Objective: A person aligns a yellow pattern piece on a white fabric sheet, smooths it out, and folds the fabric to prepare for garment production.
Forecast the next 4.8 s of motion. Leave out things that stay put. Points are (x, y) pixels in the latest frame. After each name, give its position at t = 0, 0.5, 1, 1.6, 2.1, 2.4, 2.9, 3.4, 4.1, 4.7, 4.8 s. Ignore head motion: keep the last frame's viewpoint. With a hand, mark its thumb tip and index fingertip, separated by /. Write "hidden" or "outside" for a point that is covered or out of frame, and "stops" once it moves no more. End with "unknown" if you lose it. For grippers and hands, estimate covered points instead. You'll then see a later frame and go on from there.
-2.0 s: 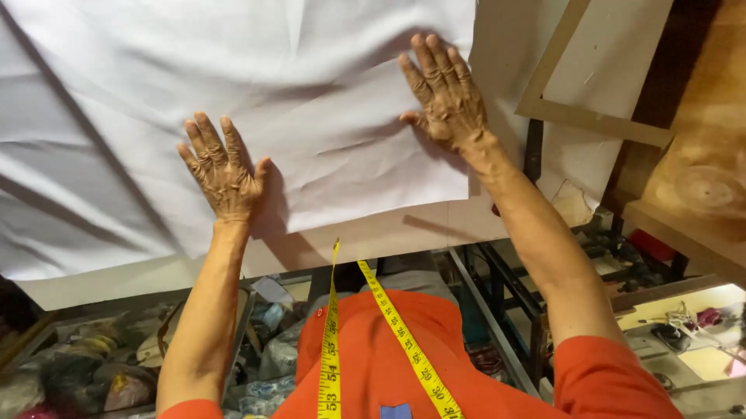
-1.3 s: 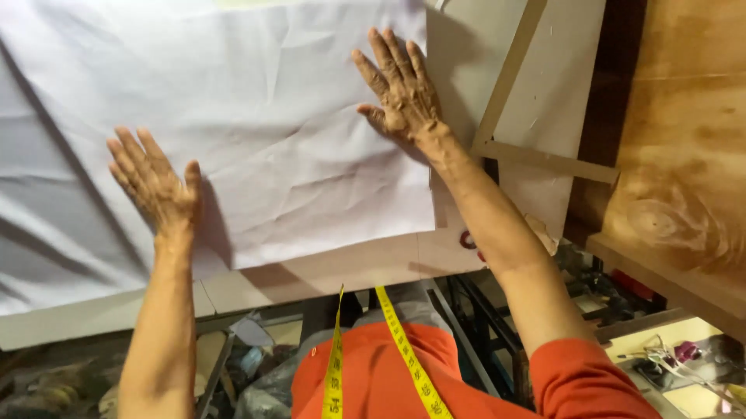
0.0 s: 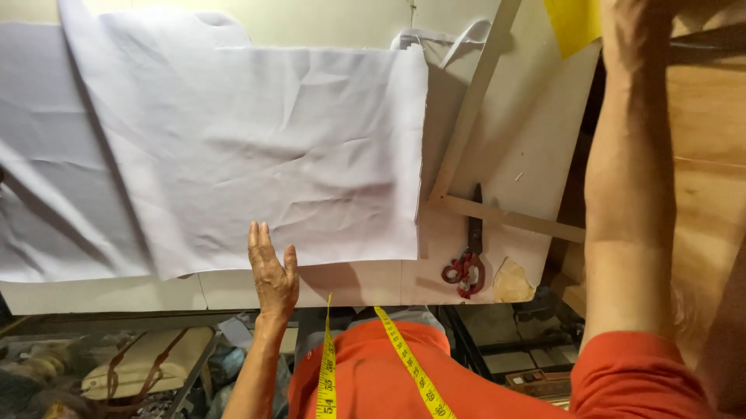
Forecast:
yellow paper pattern piece: (588, 47) (608, 41) (289, 254) (303, 230) (271, 233) (278, 218) (278, 233) (283, 236) (269, 235) (280, 221) (282, 225)
left hand: (292, 249)/(265, 224) (315, 220)/(318, 201) (189, 250)/(233, 230) (290, 245)/(291, 238) (177, 207)/(174, 202) (185, 219)/(169, 205) (176, 219)/(166, 212) (179, 222)/(172, 223) (215, 250)/(191, 219) (232, 242)/(195, 217) (251, 245)/(219, 216)

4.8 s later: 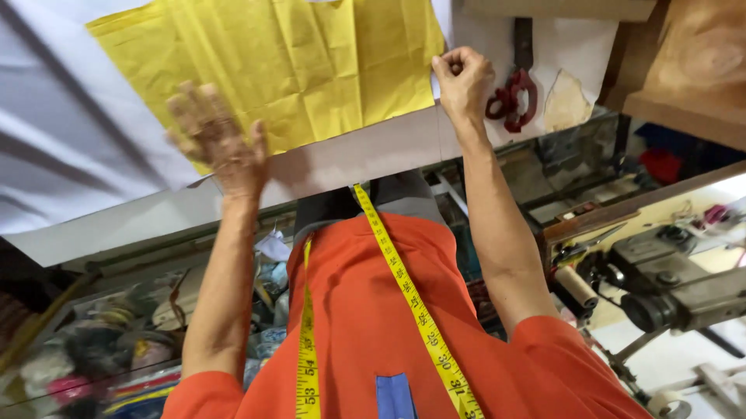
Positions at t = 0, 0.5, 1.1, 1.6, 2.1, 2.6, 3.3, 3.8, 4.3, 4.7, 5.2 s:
yellow paper pattern piece: (286, 72) (304, 58) (339, 44) (389, 33) (391, 31) (391, 31) (392, 31) (408, 23) (404, 26) (411, 28) (398, 86)
white fabric sheet: (105, 99) (105, 99) outside outside outside outside outside outside outside outside outside
left hand: (257, 119)/(206, 89) (434, 81)/(432, 43) (417, 79)/(428, 40) (447, 14)/(467, 14) (446, 19)/(468, 13) (457, 27)/(468, 14) (453, 39)/(454, 24) (467, 29)/(470, 21) (462, 33)/(471, 28) (474, 23)/(471, 26) (453, 39)/(458, 45)
right hand: (436, 58)/(441, 68) (462, 79)/(471, 71) (472, 77)/(475, 81) (473, 76)/(479, 79) (476, 89)/(480, 93) (473, 92)/(477, 96) (466, 82)/(476, 80) (469, 65)/(471, 58) (469, 65)/(470, 62) (475, 77)/(482, 53) (467, 87)/(483, 63)

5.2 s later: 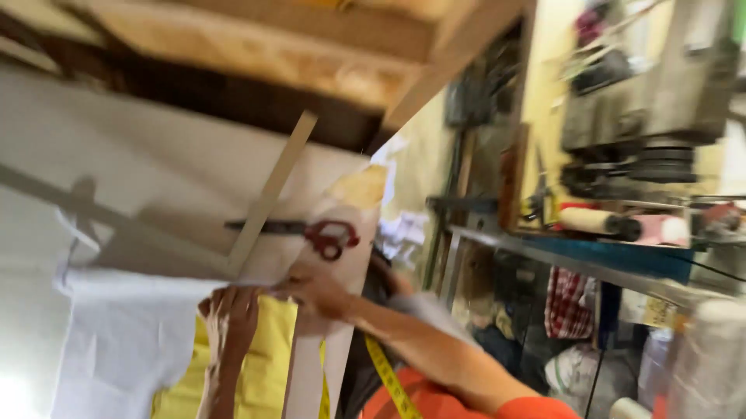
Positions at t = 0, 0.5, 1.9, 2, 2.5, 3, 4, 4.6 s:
yellow paper pattern piece: (247, 367) (254, 329) (219, 383) (218, 381) (219, 376) stops
white fabric sheet: (128, 355) (145, 324) (127, 403) (127, 400) (130, 385) (134, 379) (134, 380) (142, 374)
left hand: (250, 295)/(256, 292) (256, 292)/(258, 284) (247, 290)/(249, 294) (249, 288)/(248, 292) (243, 288)/(246, 291) (257, 290)/(261, 292) (250, 304)/(258, 300) (248, 315)/(257, 309)
right hand: (289, 294)/(267, 291) (287, 297)/(266, 291) (305, 302)/(301, 300) (301, 304)/(300, 302) (296, 290)/(292, 293) (294, 291)/(293, 298) (305, 297)/(299, 294) (302, 296)/(297, 295)

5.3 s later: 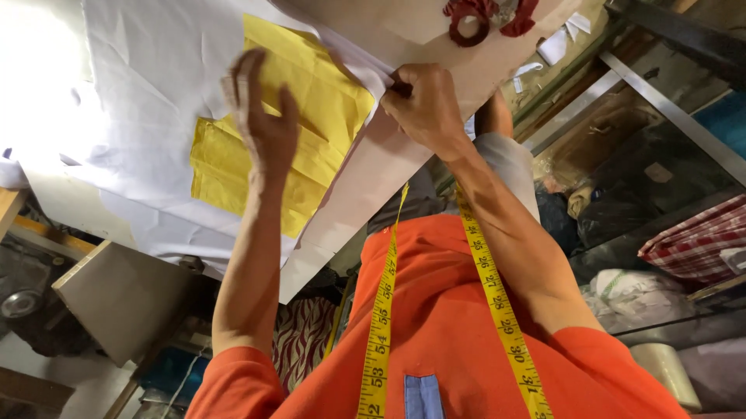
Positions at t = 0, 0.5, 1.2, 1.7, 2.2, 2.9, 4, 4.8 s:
yellow paper pattern piece: (286, 134) (286, 134) (286, 134) (280, 141) (278, 141) (275, 140) (271, 150) (262, 149)
white fabric sheet: (175, 111) (195, 142) (197, 138) (191, 118) (177, 124) (177, 127) (172, 137) (163, 140)
left hand: (278, 81)/(263, 51) (155, 41)/(121, 17) (186, 20)/(118, 0) (370, 120)/(369, 101) (353, 116)/(345, 90) (353, 88)/(323, 57) (336, 95)/(312, 67) (316, 68)/(321, 73)
right hand: (393, 101)/(398, 112) (366, 121)/(369, 135) (384, 129)/(380, 139) (402, 100)/(398, 101) (413, 115)/(392, 87) (414, 101)/(396, 84) (413, 101)/(394, 82) (408, 103)/(384, 83)

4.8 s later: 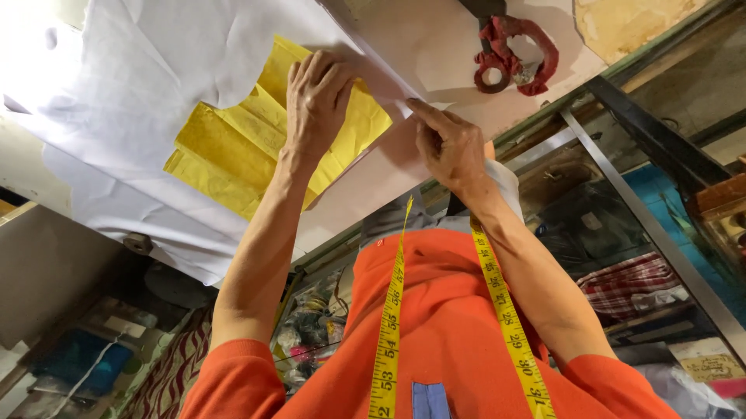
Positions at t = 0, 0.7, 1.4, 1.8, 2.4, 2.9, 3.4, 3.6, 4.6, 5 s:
yellow paper pattern piece: (270, 137) (275, 122) (278, 129) (277, 129) (277, 128) (272, 132) (273, 133) (264, 141) (272, 146) (264, 151)
white fabric sheet: (169, 107) (174, 97) (166, 116) (165, 121) (157, 118) (157, 128) (163, 136) (154, 147) (175, 187) (180, 193)
left hand: (347, 71)/(351, 76) (363, 58)/(354, 57) (383, 103)/(368, 69) (385, 105)/(365, 70) (378, 108)/(366, 76) (387, 112)/(373, 77) (391, 112)/(375, 80) (394, 114)/(371, 81) (378, 99)/(369, 72) (377, 99)/(364, 71)
right hand: (426, 124)/(410, 102) (429, 126)/(411, 101) (435, 117)/(418, 101) (434, 118)/(416, 102) (432, 117)/(416, 102) (429, 115)/(415, 103) (429, 116)/(416, 102) (428, 117)/(415, 103) (389, 75)/(382, 71) (382, 78)/(380, 70)

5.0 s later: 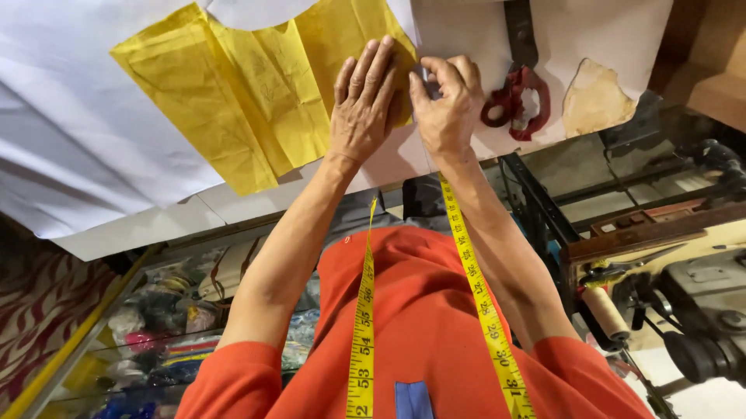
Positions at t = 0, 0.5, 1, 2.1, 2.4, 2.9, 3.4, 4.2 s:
white fabric sheet: (117, 99) (114, 99) (116, 104) (117, 107) (117, 108) (122, 108) (123, 111) (96, 158)
left hand: (399, 86)/(401, 53) (399, 82)/(401, 52) (397, 83)/(393, 48) (406, 85)/(405, 54) (399, 82)/(409, 54) (394, 81)/(409, 54) (391, 80)/(407, 54) (384, 83)/(382, 51)
right hand: (417, 68)/(423, 61) (410, 67)/(415, 63) (403, 65)/(410, 57) (418, 61)/(427, 63) (427, 63)/(425, 65) (427, 63)/(417, 58) (423, 61)/(423, 60) (344, 99)/(337, 57)

